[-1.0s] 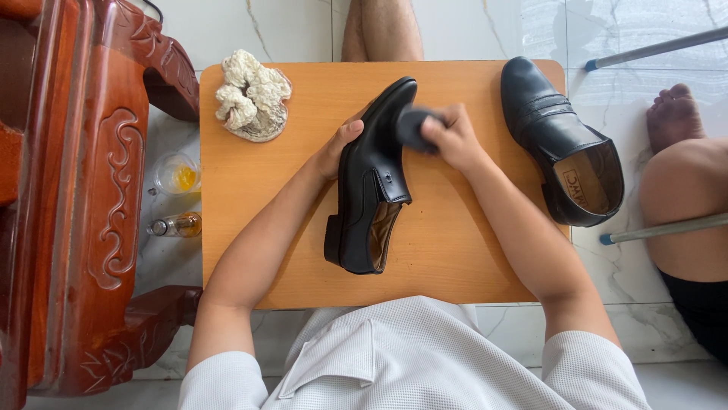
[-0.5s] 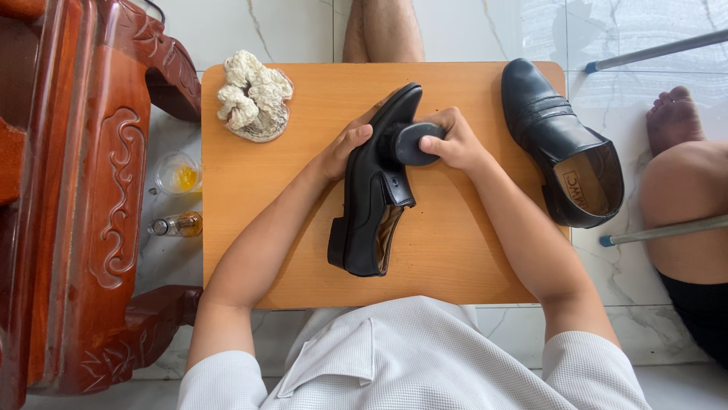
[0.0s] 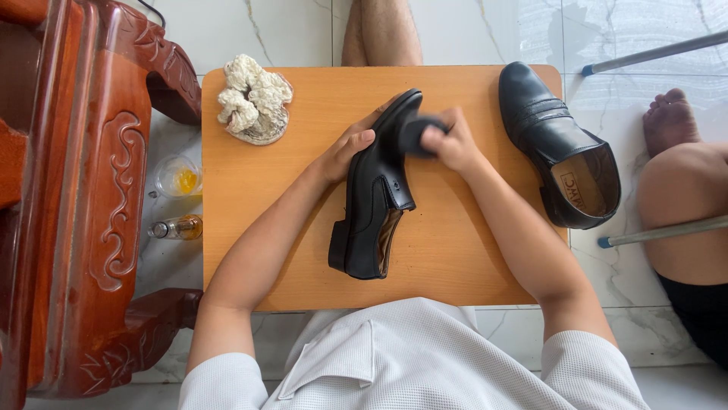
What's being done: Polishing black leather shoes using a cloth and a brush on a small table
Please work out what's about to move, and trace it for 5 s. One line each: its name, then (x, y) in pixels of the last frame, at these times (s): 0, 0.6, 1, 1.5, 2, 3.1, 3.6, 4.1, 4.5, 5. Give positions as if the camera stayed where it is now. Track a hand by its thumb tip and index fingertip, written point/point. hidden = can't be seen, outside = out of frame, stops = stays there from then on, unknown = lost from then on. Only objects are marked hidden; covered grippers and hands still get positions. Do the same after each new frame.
black oval shoe brush: (420, 134) (410, 144) (417, 130) (418, 128) (401, 169) (410, 134) (402, 162) (434, 105) (430, 117) (420, 134)
right hand: (427, 123)/(431, 137) (423, 122)/(429, 147) (423, 121)/(429, 140) (417, 128)/(423, 133) (406, 154)/(419, 152) (425, 121)/(426, 130) (420, 147)/(408, 119) (448, 103)/(436, 82) (442, 114)/(436, 99) (441, 127)/(429, 111)

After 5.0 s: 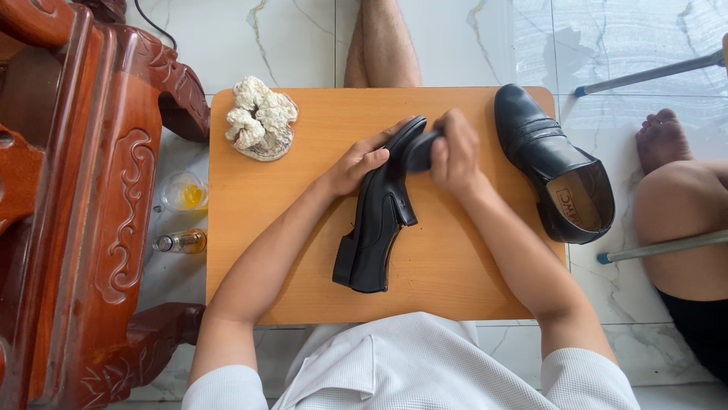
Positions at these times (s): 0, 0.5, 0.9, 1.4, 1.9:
black oval shoe brush: (421, 151) (406, 178) (404, 168) (433, 113) (402, 167)
left hand: (388, 151)/(412, 118) (389, 152)/(413, 121) (382, 149)/(405, 118) (382, 150)/(404, 119) (376, 150)/(394, 111)
right hand: (441, 145)/(430, 130) (425, 164)/(419, 150) (425, 151)/(417, 147) (449, 112)/(441, 119) (424, 146)/(413, 148)

